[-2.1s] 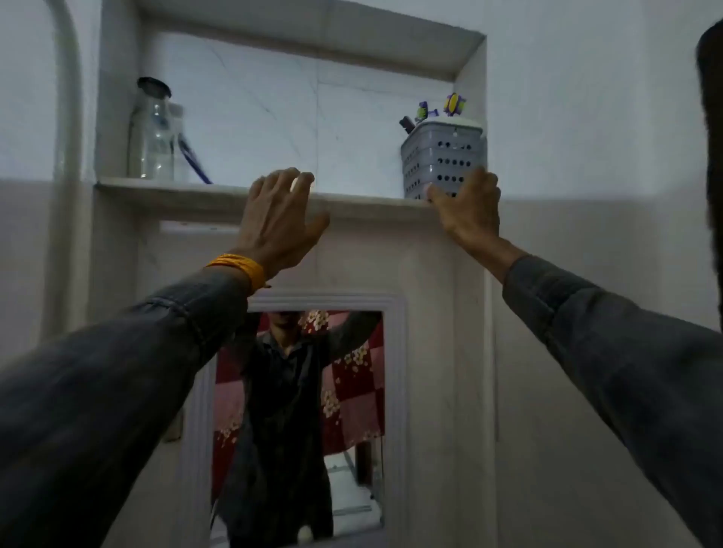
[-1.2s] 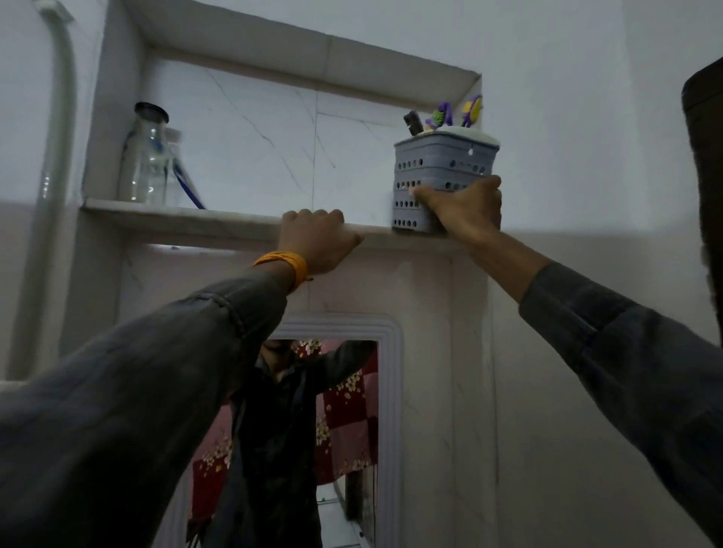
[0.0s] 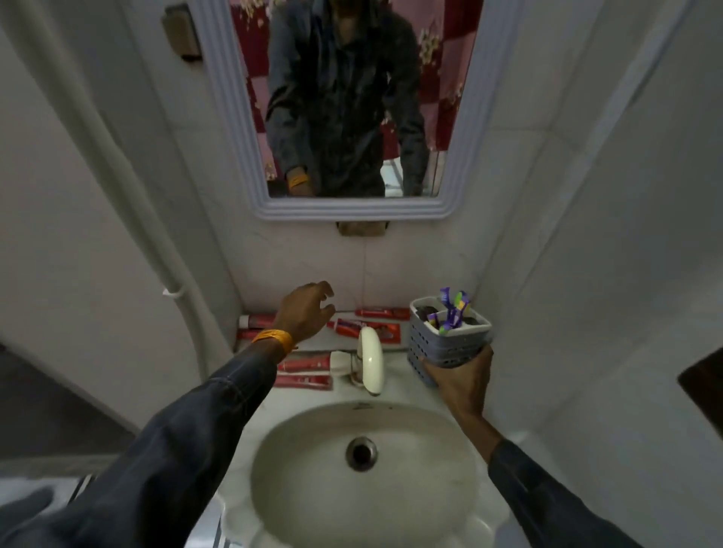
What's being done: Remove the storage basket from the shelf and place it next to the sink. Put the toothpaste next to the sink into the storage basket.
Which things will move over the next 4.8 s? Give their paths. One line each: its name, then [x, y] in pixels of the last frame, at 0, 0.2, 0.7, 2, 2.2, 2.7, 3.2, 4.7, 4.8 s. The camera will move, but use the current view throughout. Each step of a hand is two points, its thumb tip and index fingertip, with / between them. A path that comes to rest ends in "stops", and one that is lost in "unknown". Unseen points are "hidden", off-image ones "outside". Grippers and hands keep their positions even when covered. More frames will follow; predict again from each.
gray perforated storage basket: [447, 339] [440, 348] [438, 357] stops
flattened red toothpaste tube: [368, 330] [368, 330] [377, 328] [417, 325] [416, 327] [406, 327] stops
small red toothpaste tube: [303, 382] [303, 382] [303, 382] [303, 382] [303, 382] [320, 376] [288, 349] [410, 330] [410, 330]
large red toothpaste tube with white cap: [259, 321] [259, 321] [259, 321] [259, 321] [259, 321] [259, 321] [259, 321] [281, 314] [281, 312]
left hand: [333, 306]/[330, 294] [336, 323]/[333, 314] [363, 328]/[355, 316] [407, 323]/[406, 319] [407, 326]/[404, 313] [320, 395]/[321, 372] [318, 329]/[310, 328] [277, 313]/[277, 317] [283, 311]/[279, 313]
right hand: [419, 362]/[472, 341] [410, 378]/[461, 348] [406, 385]/[456, 355] stops

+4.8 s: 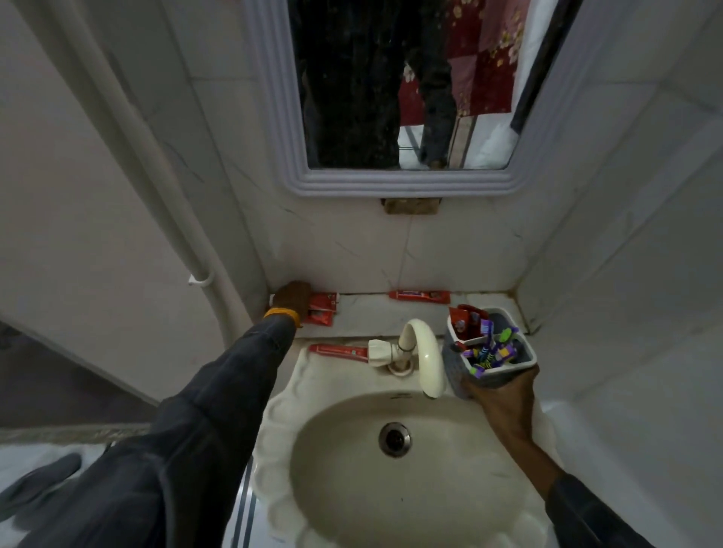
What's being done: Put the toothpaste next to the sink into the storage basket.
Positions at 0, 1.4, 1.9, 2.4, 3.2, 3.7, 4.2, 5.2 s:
gray perforated storage basket: [489, 353] [487, 356] [460, 351] [492, 353] [494, 359] [492, 356] [494, 357] [498, 365]
large red toothpaste tube with white cap: [317, 302] [509, 293] [508, 319] stops
slim red toothpaste tube: [317, 319] [317, 319] [317, 319] [334, 320] [576, 317] hidden hidden hidden
slim red toothpaste tube: [340, 351] [340, 351] [340, 351] [340, 351] [340, 351] [340, 351] [343, 363] [524, 345]
left hand: [314, 296]/[309, 298] [508, 280]/[499, 278] [406, 285]/[404, 288] [339, 306]/[324, 316] [511, 302]/[513, 293] [402, 304]/[398, 302] [358, 369]/[359, 349] [517, 333]/[515, 322]
right hand: [457, 384]/[510, 350] [458, 386]/[508, 348] [432, 383]/[477, 348] [462, 386]/[510, 352] [461, 383]/[512, 347] [459, 386]/[506, 354] [461, 385]/[509, 352] [460, 380]/[505, 349]

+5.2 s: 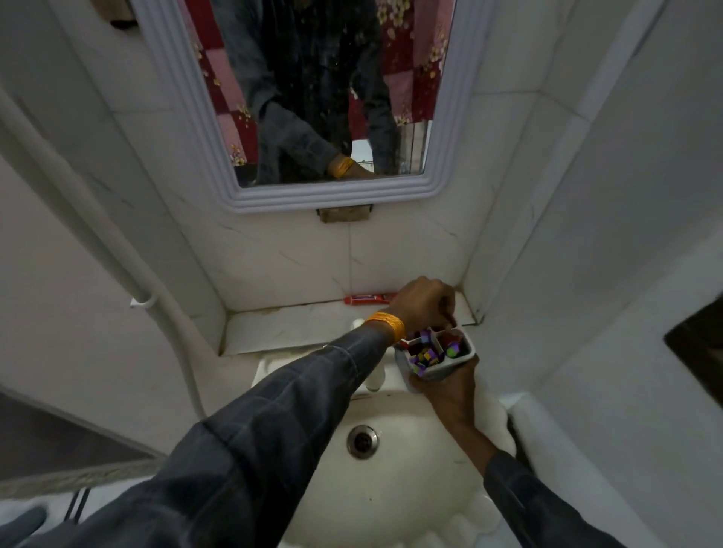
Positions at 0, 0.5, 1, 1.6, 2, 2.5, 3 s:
gray perforated storage basket: [436, 354] [433, 350] [433, 350] [432, 351] [435, 357] [431, 343] [456, 286]
small red toothpaste tube: [369, 299] [379, 296] [382, 304] [429, 278] [449, 331] [429, 297] hidden
left hand: [449, 323]/[447, 313] [357, 308]/[359, 294] [367, 319]/[362, 303] [440, 304]/[436, 293] [450, 335]/[446, 325] [428, 281]/[429, 283] [397, 277]/[387, 248]
right hand: [401, 371]/[444, 339] [409, 382]/[441, 344] [406, 377]/[440, 350] [401, 376]/[441, 341] [404, 376]/[446, 342] [403, 368]/[451, 339] [427, 303]/[475, 285]

